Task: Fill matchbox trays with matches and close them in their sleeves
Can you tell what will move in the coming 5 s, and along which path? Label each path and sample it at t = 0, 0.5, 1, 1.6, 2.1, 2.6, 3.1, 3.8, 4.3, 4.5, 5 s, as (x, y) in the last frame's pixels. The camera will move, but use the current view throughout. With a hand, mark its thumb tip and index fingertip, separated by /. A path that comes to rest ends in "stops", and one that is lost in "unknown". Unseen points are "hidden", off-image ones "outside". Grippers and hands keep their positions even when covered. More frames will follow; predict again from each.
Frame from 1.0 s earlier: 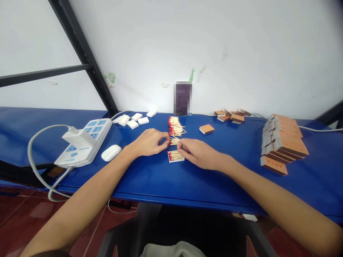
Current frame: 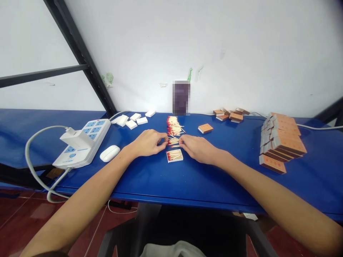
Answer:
few red-tipped matches: hidden hidden hidden hidden hidden hidden (173, 144) (178, 148) (182, 146) (183, 148) (175, 152)
left hand: (167, 143)/(166, 144) (166, 143)/(166, 144) (166, 142)/(165, 142) (166, 141)/(165, 141) (165, 141)/(165, 142) (165, 142)/(165, 142) (165, 142)/(171, 142) (169, 148)/(175, 149) (167, 140)/(171, 141) (164, 139)/(171, 140) (168, 146)/(164, 148)
right hand: (182, 144)/(182, 147) (181, 141)/(180, 144) (180, 144)/(180, 146) (180, 145)/(178, 146) (178, 142)/(176, 142) (177, 143)/(178, 145) (176, 144)/(177, 146) (186, 148)/(187, 150) (189, 148)/(189, 149) (188, 149)/(189, 150) (182, 158)/(183, 159)

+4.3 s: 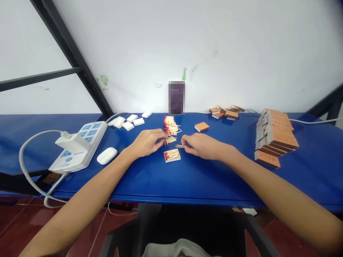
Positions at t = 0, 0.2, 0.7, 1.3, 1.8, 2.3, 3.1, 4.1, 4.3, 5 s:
white matchbox tray: (172, 156) (172, 156) (172, 156) (173, 156) (171, 156) (173, 160) (170, 159) (160, 164) (158, 164) hidden
orange matchbox sleeve: (202, 127) (202, 127) (202, 127) (202, 127) (202, 127) (202, 127) (184, 157) (168, 163) (166, 164) (270, 159)
few red-tipped matches: (180, 146) (180, 147) (173, 152) hidden hidden hidden hidden hidden hidden hidden
left hand: (164, 140)/(168, 140) (161, 139)/(168, 140) (165, 146)/(162, 148) (168, 153)/(159, 158) (171, 161)/(167, 152) (170, 164)/(166, 156) (169, 165)/(163, 159) (165, 181)/(157, 162) (165, 181)/(152, 159) (141, 125)/(138, 116)
right hand: (186, 147)/(186, 148) (185, 148)/(186, 148) (179, 157)/(180, 158) (176, 162)/(171, 155) (173, 155)/(168, 153) (185, 134)/(181, 134) (184, 165)/(173, 150) (170, 171)/(165, 164) (169, 172)/(163, 165) (268, 164)/(264, 155)

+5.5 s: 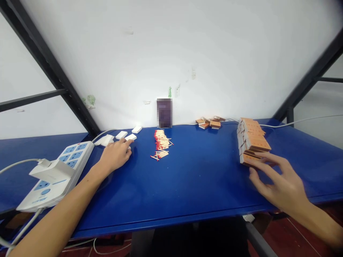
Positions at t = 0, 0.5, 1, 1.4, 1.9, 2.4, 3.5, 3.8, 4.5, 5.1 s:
orange matchbox sleeve: hidden hidden hidden hidden (184, 126) (180, 131) (186, 152) stops
orange matchbox sleeve: hidden hidden hidden hidden (190, 121) (182, 124) stops
left hand: (130, 148)/(132, 141) (147, 157)/(150, 157) (147, 156)/(148, 155) (146, 153)/(145, 152) (149, 158)/(147, 151) (150, 160)/(153, 151) (149, 150)/(139, 160) (151, 154)/(150, 159) (154, 159)/(157, 159) (149, 150)/(150, 151)
right hand: (252, 169)/(246, 161) (193, 129)/(194, 121) (194, 124)/(203, 119) (202, 117)/(208, 118) (186, 131)/(192, 126) (183, 139)/(178, 134) (172, 142)/(175, 143) (178, 143)/(173, 141) (165, 159)/(167, 162) (161, 159)/(155, 159)

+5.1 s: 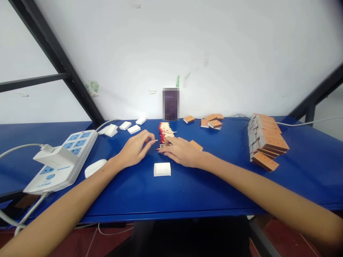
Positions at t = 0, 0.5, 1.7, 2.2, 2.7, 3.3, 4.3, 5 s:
right hand: (165, 151)/(160, 151) (163, 149)/(163, 152) (172, 154)/(173, 156) (174, 153)/(176, 153) (174, 153)/(174, 156) (174, 152)/(171, 152) (178, 151)/(169, 151) (177, 152)/(170, 153)

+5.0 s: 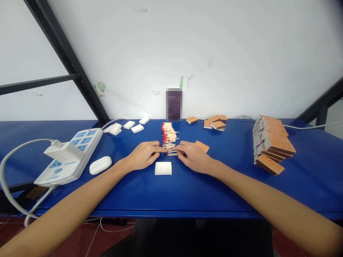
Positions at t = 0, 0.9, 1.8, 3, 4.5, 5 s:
left hand: (158, 151)/(168, 152) (159, 148)/(165, 146) (160, 147)/(166, 146) (160, 147)/(165, 146) (160, 150)/(165, 150) (160, 151)/(169, 148)

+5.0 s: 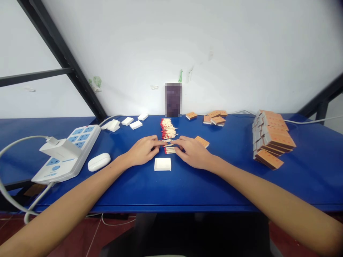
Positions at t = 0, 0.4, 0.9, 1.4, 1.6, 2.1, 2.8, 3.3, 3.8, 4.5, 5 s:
white matchbox tray: (163, 164) (163, 164) (163, 164) (163, 164) (163, 164) (163, 164) (164, 165) (163, 163) (167, 160) (167, 158) (171, 160)
bunch of red-tipped matches: (170, 150) (170, 150) (168, 149) (167, 147) (165, 146) (165, 146) (163, 163) (162, 164) (167, 161) (166, 160) (170, 161)
left hand: (159, 147)/(168, 144) (160, 148)/(169, 145) (163, 149)/(170, 146) (166, 148)/(164, 148) (164, 147)/(162, 147) (165, 147)/(159, 150) (163, 171)/(159, 166) (164, 168)/(162, 164) (165, 165)/(163, 162) (166, 163)/(163, 160) (167, 162)/(166, 154)
right hand: (175, 148)/(171, 145) (174, 150)/(171, 150) (171, 147)/(172, 151) (168, 147)/(170, 148) (168, 147)/(168, 146) (168, 148)/(170, 147) (167, 164)/(170, 169) (164, 164)/(168, 170) (172, 156)/(174, 162) (172, 158)/(176, 164) (176, 143)/(172, 141)

